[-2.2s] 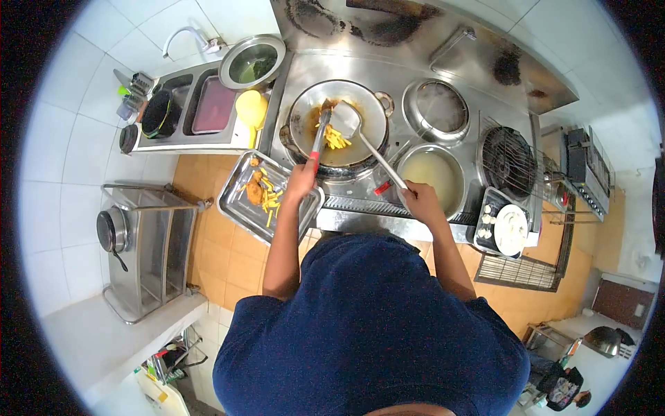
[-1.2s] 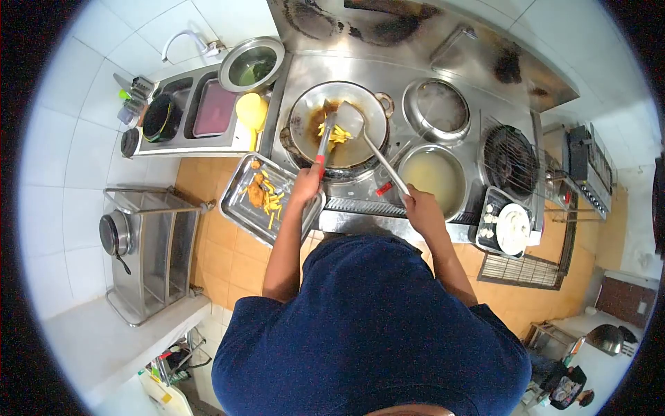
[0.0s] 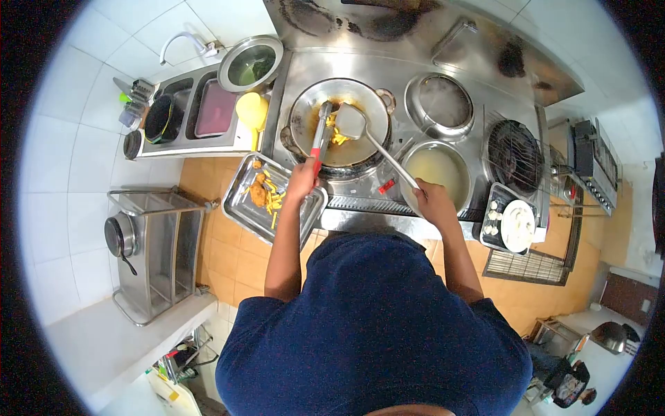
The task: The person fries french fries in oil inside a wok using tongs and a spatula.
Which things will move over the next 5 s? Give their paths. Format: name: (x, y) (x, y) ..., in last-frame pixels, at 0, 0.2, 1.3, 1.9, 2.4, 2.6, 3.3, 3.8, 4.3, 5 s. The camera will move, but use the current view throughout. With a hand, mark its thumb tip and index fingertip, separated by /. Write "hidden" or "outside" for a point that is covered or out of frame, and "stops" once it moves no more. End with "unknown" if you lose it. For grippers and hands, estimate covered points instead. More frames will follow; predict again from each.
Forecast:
metal tongs with red grips: (319, 135) (315, 133) (323, 133) (306, 130) (307, 129) (304, 129) (312, 132) (307, 133) (304, 130) (297, 126)
long-handled metal spatula: (382, 152) (393, 144) (397, 149) (411, 115) (411, 112) (396, 126) (369, 154) (366, 148) (366, 148) (371, 155)
large bunch of french fries: (336, 129) (341, 125) (345, 127) (341, 124) (341, 124) (341, 124) (338, 118) (338, 116) (336, 112) (336, 118)
left hand: (312, 155)/(318, 176) (307, 156)/(314, 176) (317, 154)/(320, 177) (302, 148)/(296, 155) (303, 139)/(298, 142) (304, 137)/(297, 138) (310, 144)/(303, 151) (305, 151)/(298, 154) (300, 156)/(298, 159) (295, 156)/(294, 154)
right hand: (417, 191)/(417, 181) (423, 184)/(424, 176) (426, 186)/(429, 176) (443, 116)/(450, 113) (437, 98)/(453, 101) (433, 117)/(442, 121) (398, 182)/(403, 187) (394, 177)/(399, 179) (389, 176)/(393, 177) (399, 190)/(400, 182)

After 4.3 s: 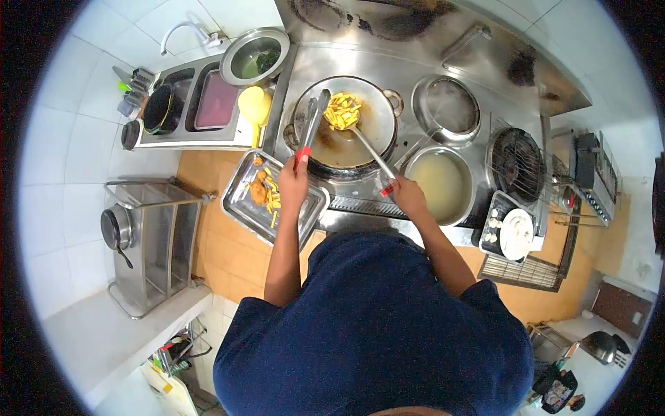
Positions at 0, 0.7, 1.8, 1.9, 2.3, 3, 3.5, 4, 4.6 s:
metal tongs with red grips: (310, 130) (302, 127) (300, 134) (300, 134) (299, 135) (300, 138) (300, 138) (301, 168) (308, 188)
long-handled metal spatula: (371, 151) (376, 158) (370, 176) (370, 176) (370, 177) (372, 176) (371, 176) (380, 169) (375, 168)
large bunch of french fries: (342, 111) (342, 117) (335, 144) (335, 145) (335, 145) (334, 145) (334, 145) (334, 147) (327, 149)
left hand: (305, 157)/(302, 160) (299, 158)/(298, 155) (297, 167)/(297, 163) (298, 167)/(297, 163) (297, 169)/(296, 164) (297, 172)/(297, 168) (298, 172)/(297, 169) (298, 196)/(294, 194) (305, 218)/(296, 210)
right hand: (394, 181)/(397, 181) (403, 196)/(404, 187) (399, 219)/(405, 204) (399, 220)/(405, 205) (398, 222)/(404, 206) (400, 221)/(404, 205) (401, 220)/(405, 207) (414, 192)/(415, 183) (416, 190)/(414, 183)

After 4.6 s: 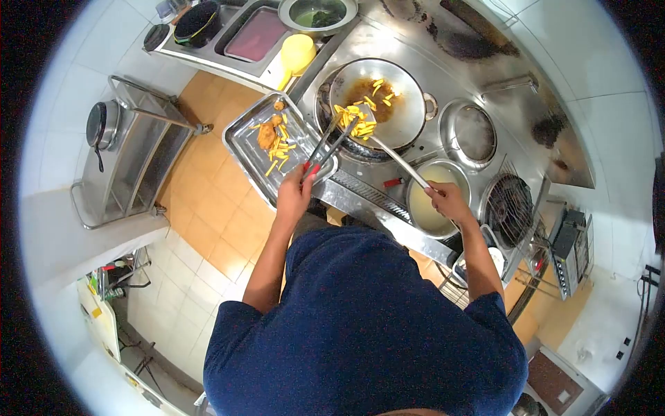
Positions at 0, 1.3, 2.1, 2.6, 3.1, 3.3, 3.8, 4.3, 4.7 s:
metal tongs with red grips: (326, 149) (272, 181) (283, 166) (360, 114) (359, 114) (354, 113) (346, 116) (358, 118) (357, 118)
long-handled metal spatula: (395, 157) (339, 161) (371, 139) (445, 127) (467, 116) (468, 103) (453, 90) (441, 68) (422, 45)
large bunch of french fries: (355, 121) (284, 136) (281, 155) stops
left hand: (312, 176)/(304, 166) (274, 211)/(261, 201) (279, 206)/(266, 191) (345, 141)/(335, 127) (347, 133)/(337, 128) (342, 126)/(333, 126) (339, 132)/(327, 134) (349, 135)/(339, 137) (348, 134)/(338, 138)
right hand: (426, 191)/(425, 185) (381, 188)/(382, 173) (422, 186)/(424, 171) (466, 164)/(472, 164) (487, 133)/(494, 131) (490, 110)/(499, 103) (481, 98)/(488, 90) (468, 65)/(473, 60) (454, 29)/(460, 27)

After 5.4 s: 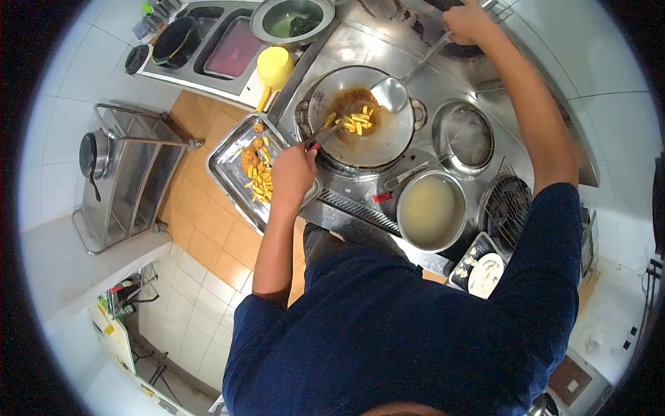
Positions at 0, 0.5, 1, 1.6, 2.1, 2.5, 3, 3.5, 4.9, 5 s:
metal tongs with red grips: (320, 136) (319, 134) (318, 133) (325, 135) (327, 121) (322, 118) (323, 117) (322, 118) (315, 200) (323, 215)
long-handled metal spatula: (426, 59) (418, 110) (403, 142) (392, 153) (399, 146) (404, 125) (391, 98) (381, 89) (393, 105) (395, 108)
small bunch of french fries: (357, 122) (353, 125) (349, 108) (349, 94) (346, 90) (344, 91) (341, 94) (339, 95) (333, 101) (333, 100)
left hand: (314, 152)/(305, 155) (311, 151)/(301, 156) (310, 151)/(301, 153) (318, 156)/(307, 155) (325, 141)/(311, 137) (320, 141)/(306, 137) (320, 137)/(305, 135) (317, 138)/(307, 139) (299, 228)/(293, 213) (308, 240)/(303, 224)
right hand: (457, 39)/(465, 34) (463, 108)/(471, 104) (446, 165)/(449, 163) (413, 189)/(416, 178) (425, 179)/(423, 164) (435, 148)/(422, 133) (422, 105)/(408, 99) (409, 90)/(394, 80) (433, 118)/(418, 100) (433, 124)/(419, 104)

